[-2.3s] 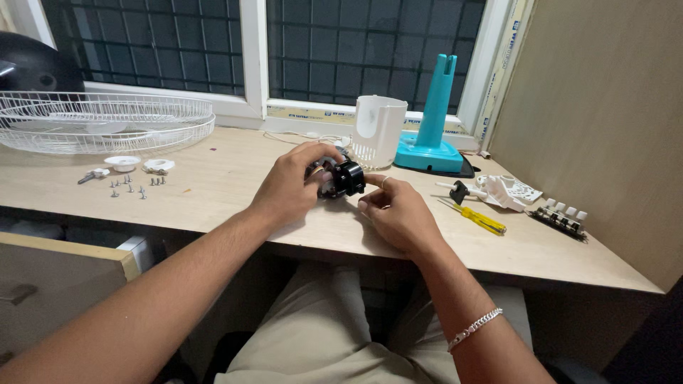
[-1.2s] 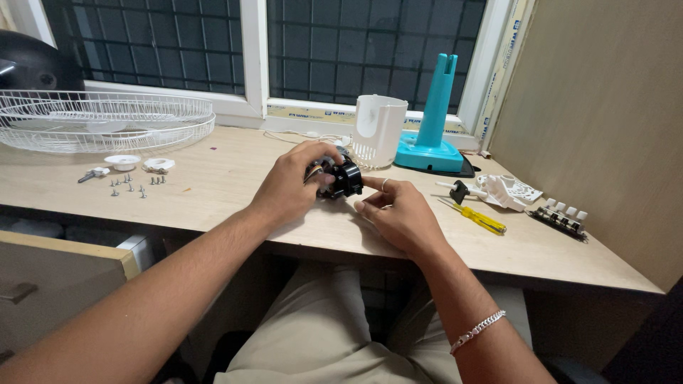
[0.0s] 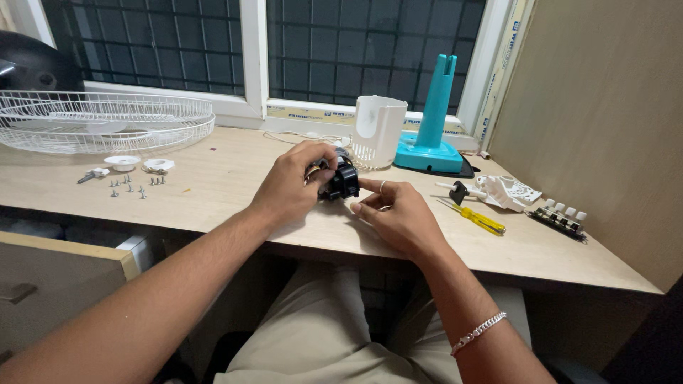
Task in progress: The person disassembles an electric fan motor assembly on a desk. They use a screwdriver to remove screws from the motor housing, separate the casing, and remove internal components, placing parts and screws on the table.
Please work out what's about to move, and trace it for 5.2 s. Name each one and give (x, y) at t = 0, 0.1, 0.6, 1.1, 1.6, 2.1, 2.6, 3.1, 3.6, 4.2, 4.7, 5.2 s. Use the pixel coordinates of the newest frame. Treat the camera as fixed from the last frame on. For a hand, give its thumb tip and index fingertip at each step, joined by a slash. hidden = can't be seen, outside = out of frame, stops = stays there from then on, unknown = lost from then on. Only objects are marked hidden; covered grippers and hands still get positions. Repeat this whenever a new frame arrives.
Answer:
small metal screw: hidden hidden hidden hidden (370, 170) (308, 100) hidden hidden hidden hidden (170, 191) (170, 191)
left hand: (327, 176)/(332, 173) (329, 174)/(332, 172) (338, 168)/(338, 169) (360, 183)/(361, 166) (364, 179)/(368, 174) (306, 100)/(312, 103) (187, 97)/(191, 94) (163, 177)/(159, 168) (165, 186)/(160, 184) (237, 128)/(239, 136) (358, 160)/(331, 147) (361, 205)/(306, 177)
right hand: (353, 208)/(359, 180) (353, 208)/(358, 181) (361, 191)/(363, 188) (365, 179)/(362, 186) (371, 173)/(364, 181) (358, 132)/(341, 134) (224, 119)/(216, 125) (193, 183)/(183, 181) (188, 184)/(185, 182) (197, 185)/(202, 171) (376, 172)/(377, 171) (445, 208)/(452, 201)

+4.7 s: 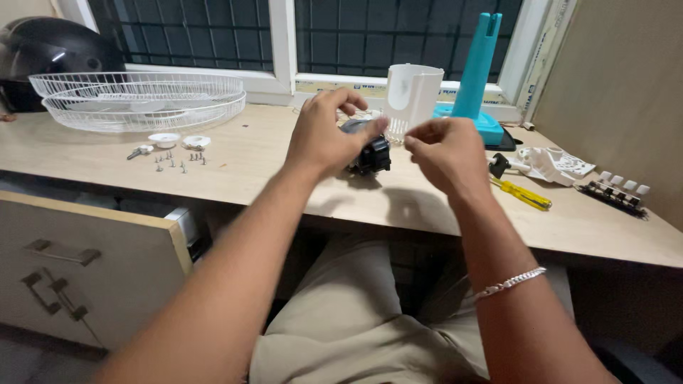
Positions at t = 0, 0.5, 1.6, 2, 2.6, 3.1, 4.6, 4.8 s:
grey and black fan motor: (368, 149) (364, 145) (361, 142) (361, 140) (357, 139) (365, 141) stops
yellow-handled screwdriver: (519, 192) hidden hidden (378, 168) (381, 178) hidden (392, 168) (391, 167)
left hand: (390, 127)/(361, 114) (392, 175)/(335, 147) (325, 60)/(335, 120) (352, 53)/(353, 117) (324, 110)/(332, 113) (345, 153)/(349, 132) (334, 116)/(346, 125) (344, 119)/(352, 121)
right hand: (408, 140)/(409, 139) (482, 179)/(489, 172) (351, 107)/(372, 133) (369, 115)/(364, 144) (373, 126)/(364, 146) (382, 134)/(379, 151) (383, 164)/(387, 165) (383, 162)/(389, 157)

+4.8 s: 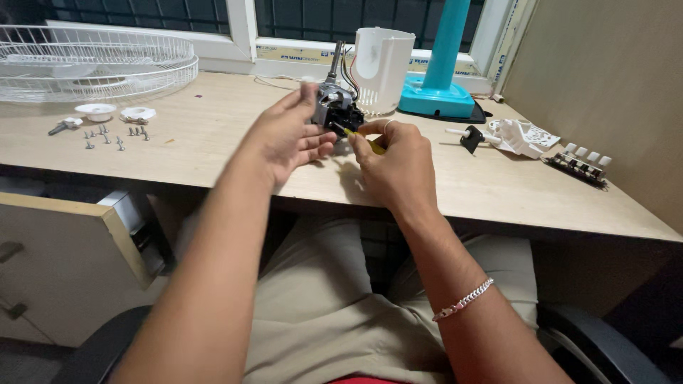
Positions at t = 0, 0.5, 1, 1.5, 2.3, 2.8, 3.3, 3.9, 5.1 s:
left hand: (310, 87)/(320, 90) (301, 80)/(327, 100) (292, 77)/(331, 103) (289, 75)/(329, 106) (285, 76)/(330, 107) (274, 74)/(330, 107) (276, 75)/(331, 107) (277, 73)/(330, 107) (291, 77)/(331, 106)
right hand: (352, 136)/(360, 130) (355, 132)/(359, 139) (354, 132)/(359, 146) (348, 123)/(353, 133) (360, 137)/(355, 124) (352, 131)/(366, 122) (355, 122)/(371, 124) (362, 128)/(368, 131) (361, 127)/(366, 130)

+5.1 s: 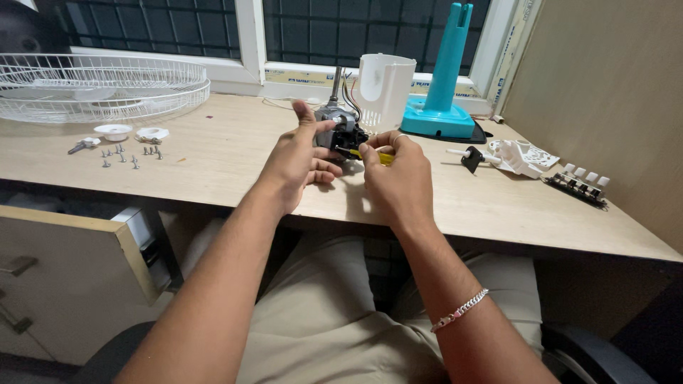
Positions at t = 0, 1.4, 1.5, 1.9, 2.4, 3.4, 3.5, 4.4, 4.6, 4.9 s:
right hand: (365, 146)/(369, 149) (357, 139)/(371, 150) (358, 140)/(369, 147) (358, 157)/(366, 142) (359, 137)/(370, 146) (359, 133)/(372, 146) (360, 143)/(371, 145) (360, 139)/(368, 144) (360, 149)/(365, 146) (358, 152)/(366, 140)

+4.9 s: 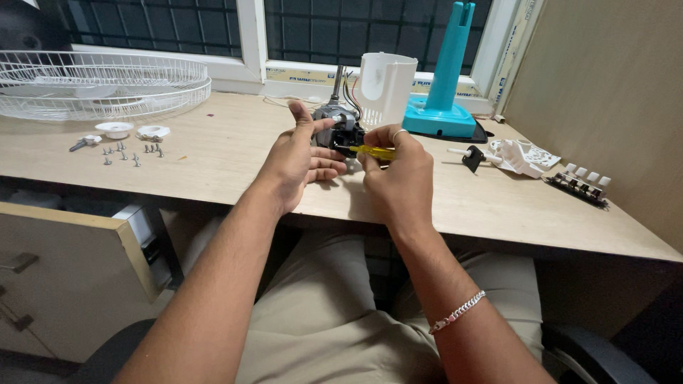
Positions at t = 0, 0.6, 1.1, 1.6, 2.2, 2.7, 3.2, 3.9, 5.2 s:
left hand: (294, 101)/(331, 124) (294, 101)/(333, 124) (295, 100)/(335, 124) (296, 101)/(334, 124) (321, 111)/(346, 127) (321, 110)/(345, 128) (323, 110)/(343, 126) (320, 108)/(344, 125) (316, 109)/(341, 126)
right hand: (359, 151)/(367, 139) (361, 161)/(363, 139) (357, 133)/(378, 138) (363, 152)/(376, 136) (361, 140)/(368, 143) (363, 138)/(369, 146) (363, 149)/(368, 150) stops

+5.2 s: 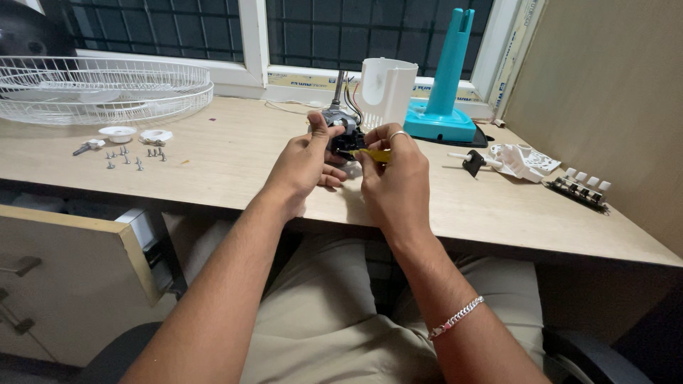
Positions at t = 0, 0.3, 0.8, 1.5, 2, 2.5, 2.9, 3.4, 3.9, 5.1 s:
right hand: (361, 151)/(370, 142) (362, 151)/(365, 132) (371, 139)/(382, 129) (370, 147)/(371, 137) (370, 158)/(369, 141) (367, 130)/(381, 136) (363, 147)/(379, 130) (357, 142)/(375, 128) (359, 146)/(376, 133) (371, 144)/(368, 121)

